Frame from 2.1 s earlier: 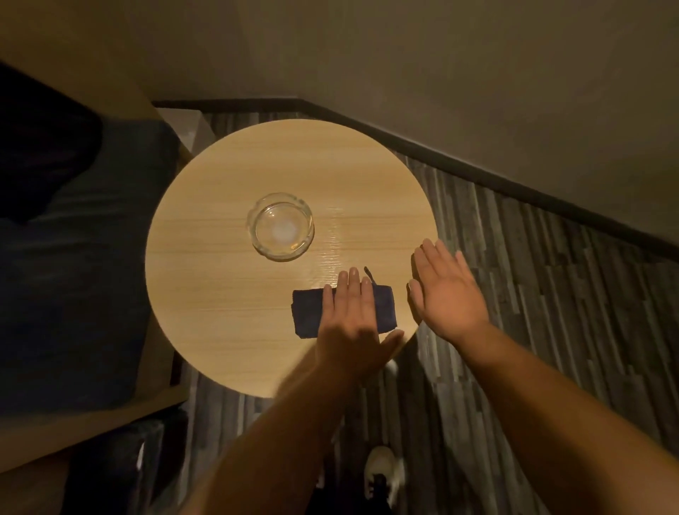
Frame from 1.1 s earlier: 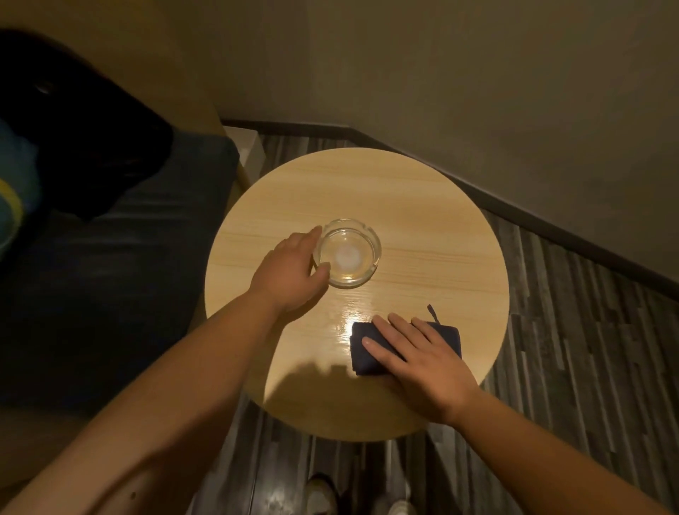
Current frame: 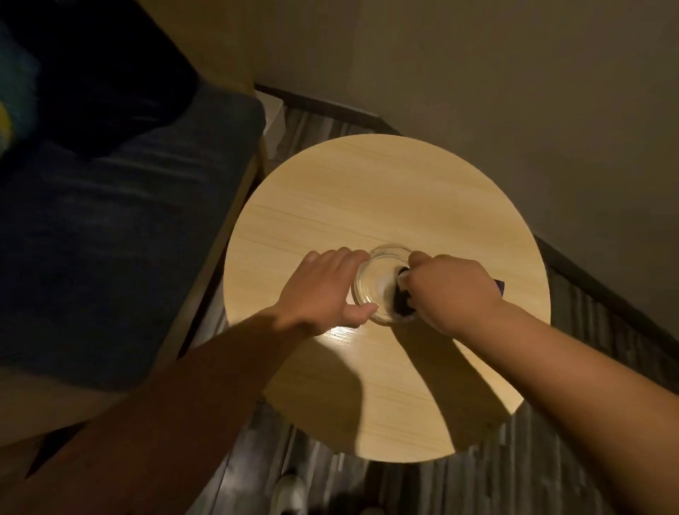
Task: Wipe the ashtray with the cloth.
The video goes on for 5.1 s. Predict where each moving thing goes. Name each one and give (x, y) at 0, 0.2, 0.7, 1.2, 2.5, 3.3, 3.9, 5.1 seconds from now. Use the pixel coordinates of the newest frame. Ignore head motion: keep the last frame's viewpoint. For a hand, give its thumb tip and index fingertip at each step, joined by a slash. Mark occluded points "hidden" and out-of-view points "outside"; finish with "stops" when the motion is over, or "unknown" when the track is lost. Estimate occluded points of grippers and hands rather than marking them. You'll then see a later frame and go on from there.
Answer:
clear glass ashtray: (388, 284) (387, 284) (387, 282) (385, 281) (387, 283) (386, 282) (390, 283) (410, 283)
dark blue cloth: (440, 292) (407, 288) (402, 276) (428, 278) (438, 287) (440, 286) (434, 283) (439, 263)
left hand: (372, 304)/(366, 251) (370, 304)/(365, 254) (371, 304)/(364, 260) (372, 304)/(364, 258) (372, 307)/(363, 258) (373, 305)/(364, 255) (376, 306)/(361, 260) (400, 244)/(382, 245)
right hand: (414, 292)/(407, 281) (383, 300)/(375, 278) (381, 285)/(375, 264) (403, 282)/(401, 267) (408, 286)/(405, 276) (405, 290)/(404, 280) (433, 247)/(423, 249) (423, 245)/(417, 240)

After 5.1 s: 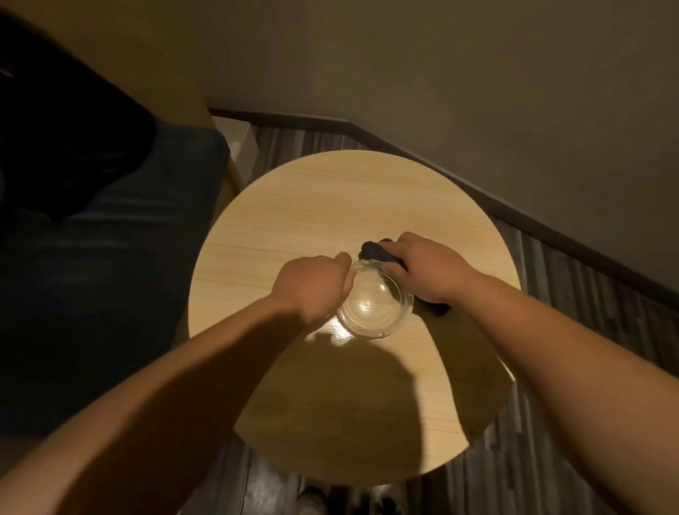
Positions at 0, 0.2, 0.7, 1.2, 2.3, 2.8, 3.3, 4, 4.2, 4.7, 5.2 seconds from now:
clear glass ashtray: (375, 299) (375, 300) (368, 284) (364, 296) (370, 300) (382, 304) (383, 302) (379, 297) (389, 303) (392, 301) (392, 308)
dark blue cloth: (403, 273) (404, 275) (396, 347) (417, 322) (403, 342) (412, 281) (421, 291) (438, 313) (435, 289) (443, 292) (434, 367)
left hand: (355, 264)/(340, 266) (346, 267)/(338, 267) (330, 274)/(324, 276) (337, 283)/(316, 290) (336, 282)/(328, 295) (360, 271)/(341, 277) (359, 271)/(343, 281) (353, 281)/(338, 292) (373, 267)/(359, 271) (375, 267)/(359, 275) (359, 284)/(350, 295)
right hand: (381, 260)/(376, 255) (381, 259)/(379, 254) (395, 307)/(397, 306) (402, 287)/(409, 303) (407, 303)/(422, 293) (382, 266)/(377, 252) (400, 266)/(402, 258) (413, 275)/(416, 272) (400, 267)/(397, 257) (408, 266)/(408, 250) (428, 323)/(448, 311)

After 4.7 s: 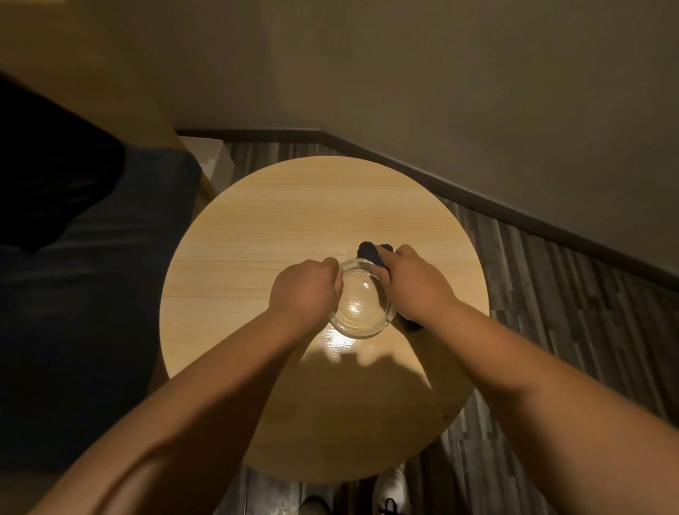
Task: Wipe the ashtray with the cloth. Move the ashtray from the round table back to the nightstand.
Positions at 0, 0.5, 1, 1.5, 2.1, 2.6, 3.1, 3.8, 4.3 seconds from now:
clear glass ashtray: (360, 298) (360, 305) (336, 305) (313, 304) (309, 309) (311, 307) (212, 259) hidden hidden
dark blue cloth: (389, 281) (385, 354) (399, 396) (425, 319) (399, 335) (399, 335) (399, 335) hidden hidden
left hand: (339, 266)/(326, 276) (325, 285)/(318, 296) (302, 279)/(294, 290) (283, 279)/(272, 286) (295, 338)/(281, 283) (307, 344)/(287, 274) (214, 326)/(168, 212) unknown
right hand: (371, 263)/(372, 247) (393, 315)/(414, 302) (406, 338)/(390, 352) (398, 344)/(407, 306) (321, 360)/(337, 271) (318, 348)/(330, 264) (239, 327)/(239, 183) unknown

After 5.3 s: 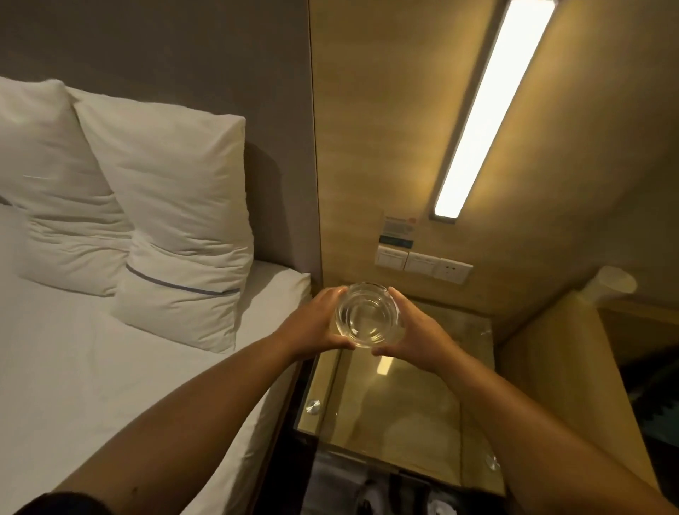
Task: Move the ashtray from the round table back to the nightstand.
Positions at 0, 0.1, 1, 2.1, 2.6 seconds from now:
clear glass ashtray: (368, 314) (366, 300) (349, 286) (351, 293) (351, 294)
left hand: (363, 343)/(356, 286) (364, 326)/(354, 274) (346, 300)/(343, 270) (346, 307)/(345, 277) (346, 309)/(347, 281)
right hand: (369, 353)/(386, 283) (371, 333)/(381, 273) (348, 307)/(357, 272) (353, 310)/(362, 279) (352, 312)/(363, 280)

